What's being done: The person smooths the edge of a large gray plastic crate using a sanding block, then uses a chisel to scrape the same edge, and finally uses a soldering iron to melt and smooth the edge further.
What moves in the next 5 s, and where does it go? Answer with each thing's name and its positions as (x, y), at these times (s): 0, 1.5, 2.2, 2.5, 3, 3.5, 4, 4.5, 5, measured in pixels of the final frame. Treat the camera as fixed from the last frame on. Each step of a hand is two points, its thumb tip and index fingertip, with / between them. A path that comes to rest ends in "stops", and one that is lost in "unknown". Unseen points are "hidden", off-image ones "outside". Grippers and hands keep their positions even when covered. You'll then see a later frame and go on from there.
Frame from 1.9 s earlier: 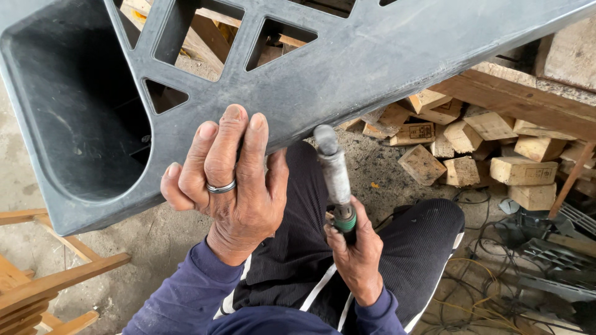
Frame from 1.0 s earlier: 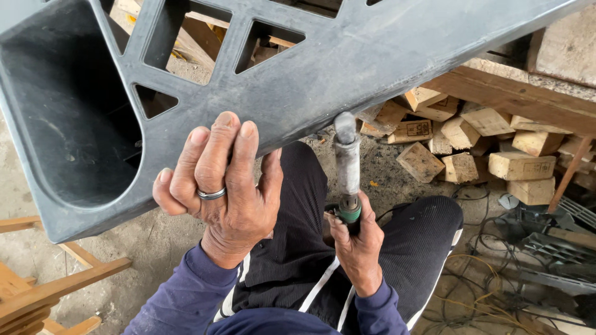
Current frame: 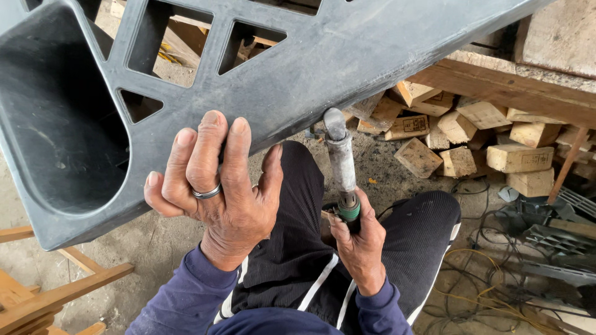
soldering iron with green handle: (344, 174) (342, 175) (372, 164) (327, 185) (339, 175) (354, 166) (323, 188) (322, 181) (324, 181)
right hand: (331, 216)/(353, 187) (327, 216)/(348, 187) (347, 209)/(368, 184) (323, 224)/(341, 196) (325, 215)/(346, 188) (335, 215)/(356, 187) (322, 222)/(339, 195) (315, 216)/(337, 188) (318, 219)/(336, 190)

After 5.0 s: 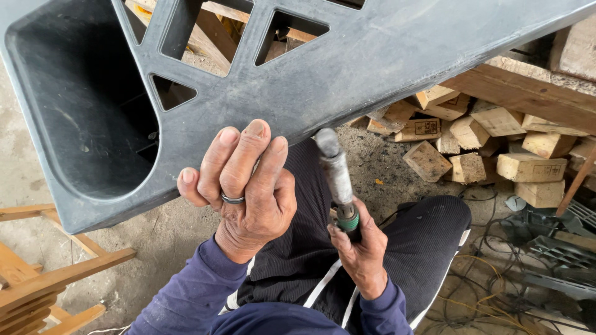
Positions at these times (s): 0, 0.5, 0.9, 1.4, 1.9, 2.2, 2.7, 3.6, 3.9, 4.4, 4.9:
soldering iron with green handle: (340, 186) (339, 186) (332, 188) (359, 177) (379, 176) (380, 178) (384, 180) (391, 180) (389, 183) (382, 188) (376, 179)
large gray plastic crate: (242, 76) (242, 75) (242, 73) (243, 75) (240, 73) (229, 55) (235, 61) (235, 61) (235, 61) (298, 26) (313, 17)
left hand: (266, 153)/(281, 141) (265, 153)/(279, 138) (267, 152)/(281, 138) (274, 155)/(283, 138) (333, 154)/(301, 118) (356, 138)/(290, 99) (284, 126)/(272, 39) (321, 131)/(334, 46) (424, 72)/outside (396, 39)/(395, 5) (421, 46)/(422, 7)
right hand: (332, 223)/(351, 195) (332, 224)/(354, 197) (329, 221)/(350, 196) (342, 213)/(367, 187) (354, 220)/(372, 195) (358, 221)/(376, 198) (360, 223)/(377, 201) (364, 221)/(378, 199) (365, 226)/(378, 205) (374, 230)/(393, 206) (372, 221)/(386, 195)

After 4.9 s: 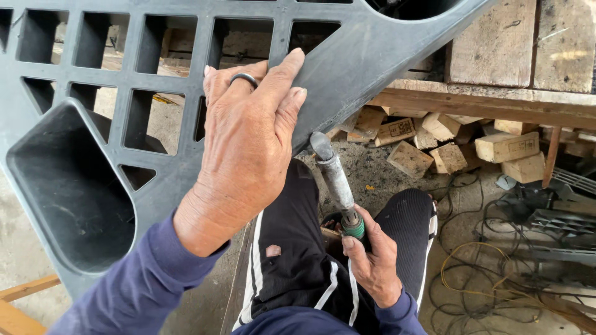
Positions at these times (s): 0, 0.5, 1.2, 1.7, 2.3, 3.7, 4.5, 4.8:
soldering iron with green handle: (342, 192) (346, 193) (349, 200) (341, 209) (343, 210) (375, 195) (340, 205) (337, 201)
large gray plastic crate: (186, 98) (199, 91) (219, 79) (202, 78) (244, 81) (224, 92) (193, 103) (191, 103)
right hand: (346, 234)/(355, 206) (353, 235)/(364, 206) (352, 238)/(362, 212) (354, 247)/(366, 217) (351, 240)/(362, 212) (379, 247)/(394, 214) (346, 242)/(357, 213) (335, 236)/(345, 209)

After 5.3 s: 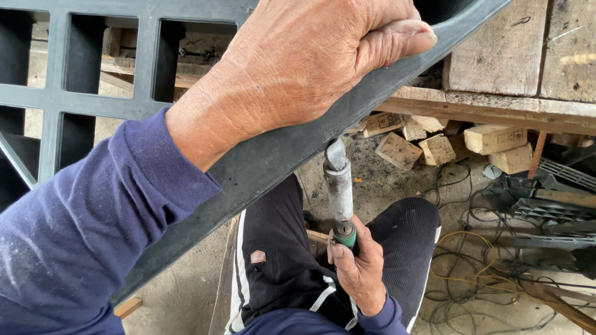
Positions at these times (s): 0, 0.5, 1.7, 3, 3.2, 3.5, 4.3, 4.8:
soldering iron with green handle: (341, 203) (360, 191) (357, 188) (341, 190) (339, 190) (337, 190) (340, 189) (333, 196)
large gray plastic crate: (168, 104) (170, 100) (199, 83) (195, 89) (195, 88) (194, 89) (197, 86) (201, 83)
left hand: (421, 41)/(408, 38) (430, 36)/(415, 34) (335, 149)/(340, 57) (294, 159)/(327, 60) (301, 155)/(329, 57) (300, 154)/(325, 59) (300, 150)/(325, 54) (291, 161)/(325, 42)
right hand: (336, 245)/(344, 211) (352, 240)/(364, 208) (355, 238)/(364, 208) (339, 239)/(344, 206) (336, 239)/(340, 207) (336, 237)/(342, 205) (336, 238)/(342, 207) (331, 239)/(342, 208)

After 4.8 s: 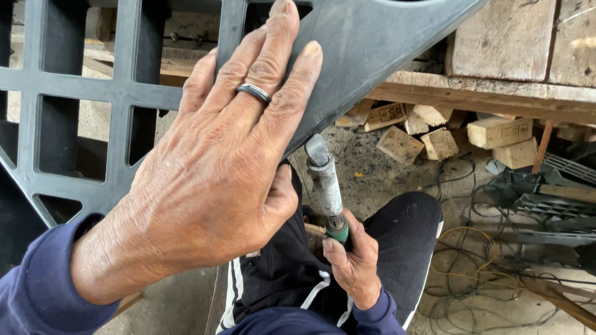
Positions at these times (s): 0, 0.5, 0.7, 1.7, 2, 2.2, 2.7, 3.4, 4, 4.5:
soldering iron with green handle: (329, 195) (320, 203) (326, 198) (354, 190) (339, 192) (331, 193) (337, 184) (324, 202) (331, 194) (342, 185)
large gray plastic crate: (172, 97) (178, 93) (177, 91) (179, 98) (187, 92) (192, 93) (192, 92) (204, 97) (198, 96) (192, 99)
left hand: (276, 171)/(304, 48) (304, 158)/(302, 37) (292, 129)/(300, 36) (310, 160)/(322, 45) (307, 156)/(323, 45) (295, 152)/(324, 46) (302, 162)/(330, 48) (311, 141)/(325, 56) (314, 139)/(331, 58) (304, 135)/(324, 55)
right hand: (326, 240)/(338, 208) (322, 240)/(338, 209) (325, 235)/(342, 206) (342, 237)/(350, 206) (334, 238)/(344, 208) (331, 236)/(345, 207) (333, 228)/(346, 198) (329, 240)/(341, 208) (331, 233)/(345, 203) (339, 232)/(349, 199)

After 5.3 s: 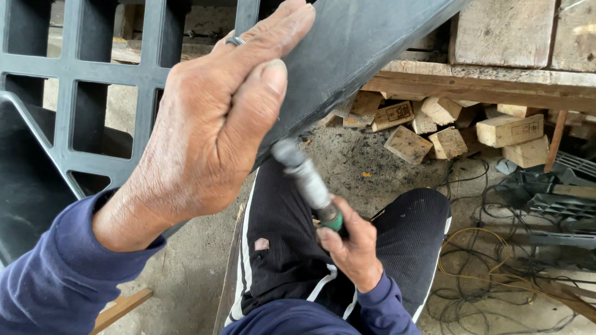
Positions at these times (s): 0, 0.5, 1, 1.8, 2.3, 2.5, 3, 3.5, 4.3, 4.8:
soldering iron with green handle: (315, 191) (314, 179) (332, 164) (343, 154) (343, 153) (349, 154) (330, 164) (339, 160) (355, 153) (328, 172)
large gray plastic crate: (168, 79) (98, 112) (110, 107) (111, 106) (108, 106) (107, 106) (110, 110) (114, 114) stops
left hand: (275, 70)/(297, 16) (211, 67)/(260, 17) (225, 71)/(265, 22) (247, 98)/(286, 56) (242, 97)/(281, 56) (237, 92)/(278, 55) (230, 94)/(273, 55) (237, 98)/(279, 59) (231, 102)/(272, 62) (236, 101)/(273, 63)
right hand: (324, 226)/(336, 195) (318, 218)/(328, 191) (330, 217)/(339, 189) (335, 209)/(345, 180) (336, 208)/(344, 179) (339, 210)/(345, 184) (327, 218)/(336, 189) (332, 213)/(340, 186) (344, 209)/(351, 183) (327, 225)/(339, 194)

